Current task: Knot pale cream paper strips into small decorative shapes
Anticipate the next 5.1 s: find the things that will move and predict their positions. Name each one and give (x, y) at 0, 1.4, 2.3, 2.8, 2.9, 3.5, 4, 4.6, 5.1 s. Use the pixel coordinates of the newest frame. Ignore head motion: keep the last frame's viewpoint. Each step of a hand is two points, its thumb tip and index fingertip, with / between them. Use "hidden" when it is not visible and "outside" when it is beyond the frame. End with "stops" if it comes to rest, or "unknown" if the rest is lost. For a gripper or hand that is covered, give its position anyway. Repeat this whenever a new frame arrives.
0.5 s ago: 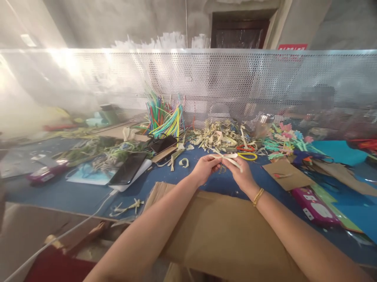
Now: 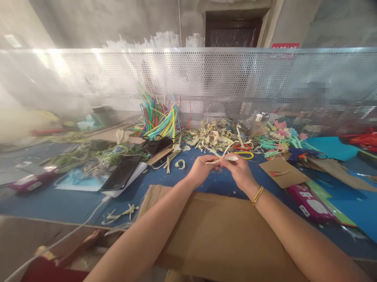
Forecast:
left hand: (224, 162)/(224, 164) (220, 161)/(217, 159) (217, 160)/(211, 157) (222, 165)/(220, 162) (221, 164)/(220, 162) (222, 166)/(220, 168) (226, 172)/(221, 171) (222, 163)/(217, 160) (222, 161)/(219, 163)

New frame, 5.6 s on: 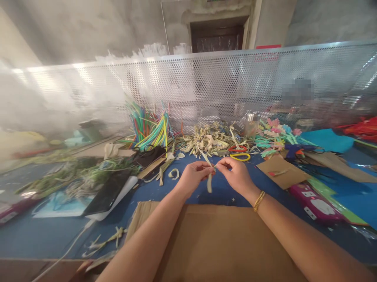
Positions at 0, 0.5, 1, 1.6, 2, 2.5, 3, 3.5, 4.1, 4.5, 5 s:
pale cream knotted paper strip: (212, 168) (214, 166) (221, 162) (216, 169) (209, 163) (208, 167) (207, 167) (209, 160) (209, 161) (210, 161) (213, 163)
left hand: (216, 168)/(215, 169) (216, 168)/(213, 168) (215, 167)/(212, 172) (220, 176)/(220, 166) (213, 164)/(211, 163) (212, 164)/(208, 162) (211, 162)/(208, 164) (211, 165)/(211, 159) (212, 162)/(209, 163) stops
right hand: (218, 166)/(217, 168) (223, 157)/(221, 160) (232, 151)/(228, 154) (224, 155)/(222, 162) (212, 167)/(214, 171) (209, 174)/(211, 181) (208, 174)/(210, 181) (217, 161)/(216, 168) (214, 167)/(214, 164) (213, 170)/(216, 163) (220, 164)/(218, 166)

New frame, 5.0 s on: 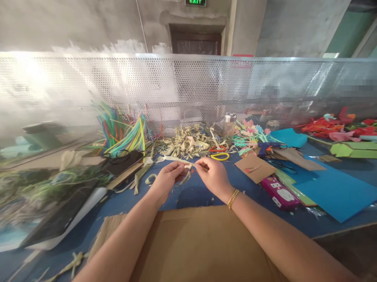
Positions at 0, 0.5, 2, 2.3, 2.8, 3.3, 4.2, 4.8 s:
left hand: (189, 167)/(189, 167) (194, 173)/(190, 171) (188, 164)/(190, 167) (188, 166)/(187, 166) (193, 170)/(194, 172) (194, 170)/(192, 173) (190, 166)/(190, 173) (187, 163)/(188, 167)

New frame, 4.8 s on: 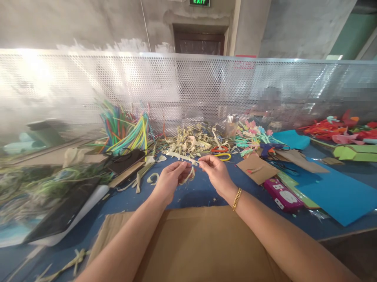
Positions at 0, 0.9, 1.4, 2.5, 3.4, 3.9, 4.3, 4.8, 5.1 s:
left hand: (190, 162)/(191, 167) (195, 167)/(193, 173) (190, 165)/(188, 163) (194, 165)/(190, 172) (192, 164)/(190, 169) (195, 168)/(193, 168) (197, 169)/(193, 168) (191, 163)/(186, 164) (189, 161)/(185, 163)
right hand: (200, 162)/(199, 162) (198, 163)/(196, 161) (199, 163)/(197, 162) (197, 165)/(195, 163) (196, 166)/(197, 166) (196, 166)/(197, 167) (196, 169)/(193, 166) (196, 167)/(195, 166) (198, 165)/(196, 167)

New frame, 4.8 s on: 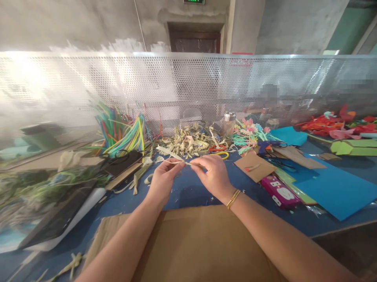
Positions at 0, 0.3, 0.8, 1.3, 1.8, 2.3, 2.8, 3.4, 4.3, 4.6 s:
left hand: (186, 163)/(182, 165) (184, 162)/(181, 164) (187, 165)/(186, 165) (187, 164)/(184, 165) (187, 164)/(184, 165) (190, 167)/(189, 168) (190, 167)/(189, 166) (188, 166)/(183, 169) (190, 167)/(185, 168) (191, 170)/(187, 169)

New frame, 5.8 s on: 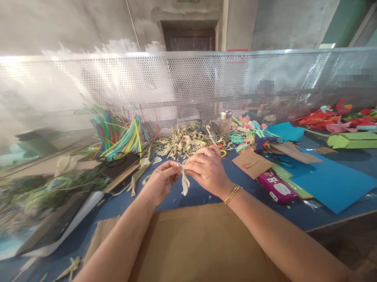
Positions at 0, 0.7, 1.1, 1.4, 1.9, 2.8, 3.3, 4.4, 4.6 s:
pale cream knotted paper strip: (183, 169) (185, 166) (186, 168) (188, 162) (188, 161) (179, 160) (180, 165) (186, 166) (187, 170)
left hand: (183, 169)/(178, 168) (185, 172)/(182, 169) (185, 174)/(183, 160) (168, 161)/(168, 157) (185, 167)/(184, 163) (178, 162)/(173, 159) (186, 166)/(182, 166) (187, 170)/(186, 170) (188, 172)/(187, 172)
right hand: (185, 172)/(182, 173) (185, 169)/(186, 160) (185, 171)/(189, 172) (188, 164)/(193, 167) (187, 163)/(192, 167) (187, 169)/(183, 170) (186, 167)/(182, 165) (188, 166)/(189, 162) (188, 166)/(189, 166)

